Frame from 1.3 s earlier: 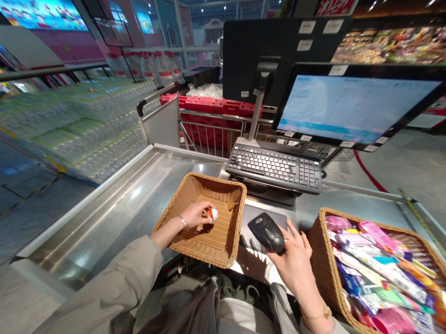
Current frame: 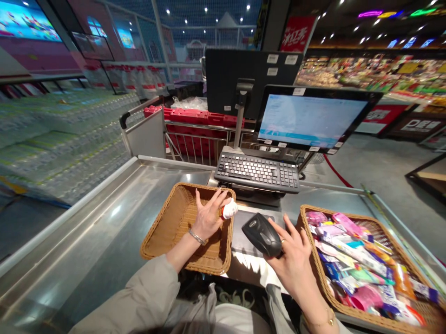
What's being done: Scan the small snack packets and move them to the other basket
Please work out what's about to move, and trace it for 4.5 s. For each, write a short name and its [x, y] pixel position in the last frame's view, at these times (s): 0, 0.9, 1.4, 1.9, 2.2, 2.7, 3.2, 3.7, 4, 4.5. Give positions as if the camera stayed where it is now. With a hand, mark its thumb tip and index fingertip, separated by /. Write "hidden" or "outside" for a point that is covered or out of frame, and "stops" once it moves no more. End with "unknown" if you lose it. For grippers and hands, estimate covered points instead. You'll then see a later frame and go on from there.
white and orange egg-shaped candy: [229, 210] [241, 210] [249, 210] [258, 207] [266, 207] [300, 211] [343, 230] [386, 269] [408, 287] [389, 286]
black handheld barcode scanner: [262, 235] [270, 243] [276, 244] [284, 246] [291, 244] [323, 249] [380, 273] outside outside outside
left hand: [226, 212]/[226, 193] [238, 212]/[237, 191] [242, 211]/[245, 190] [251, 210]/[253, 187] [256, 209]/[260, 185] [280, 212]/[290, 187] [309, 224]/[333, 206] [348, 264]/[372, 245] [375, 290]/[394, 258] [359, 268]/[379, 246]
right hand: [269, 248]/[265, 242] [277, 256]/[271, 243] [284, 258]/[278, 244] [291, 257]/[286, 244] [298, 256]/[293, 239] [324, 263]/[324, 246] [369, 282]/[379, 274] [438, 330]/[440, 324] outside [441, 327]/[443, 321]

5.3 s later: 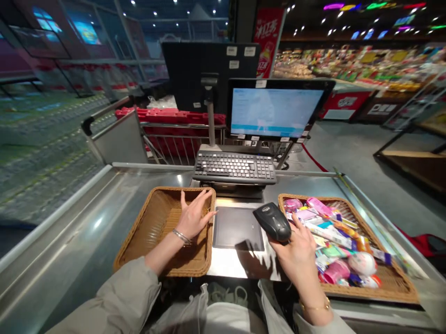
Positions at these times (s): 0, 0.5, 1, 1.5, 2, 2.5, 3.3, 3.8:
black handheld barcode scanner: [272, 222] [236, 220] [234, 220] [236, 221] [234, 224] [241, 226] stops
gold-wrapped lollipop: hidden [204, 212] [204, 212] [202, 208] [191, 223] [192, 223] [190, 220] [185, 215]
left hand: [216, 211]/[214, 192] [194, 213]/[193, 201] [200, 213]/[205, 207] [202, 210]/[200, 210] [189, 225]/[187, 216] [184, 224]/[183, 220] [184, 223]/[182, 219] [177, 213]/[179, 215]
right hand: [271, 235]/[273, 231] [236, 232]/[238, 226] [234, 231]/[236, 224] [236, 232]/[238, 227] [235, 235]/[237, 231] [242, 238]/[244, 235] stops

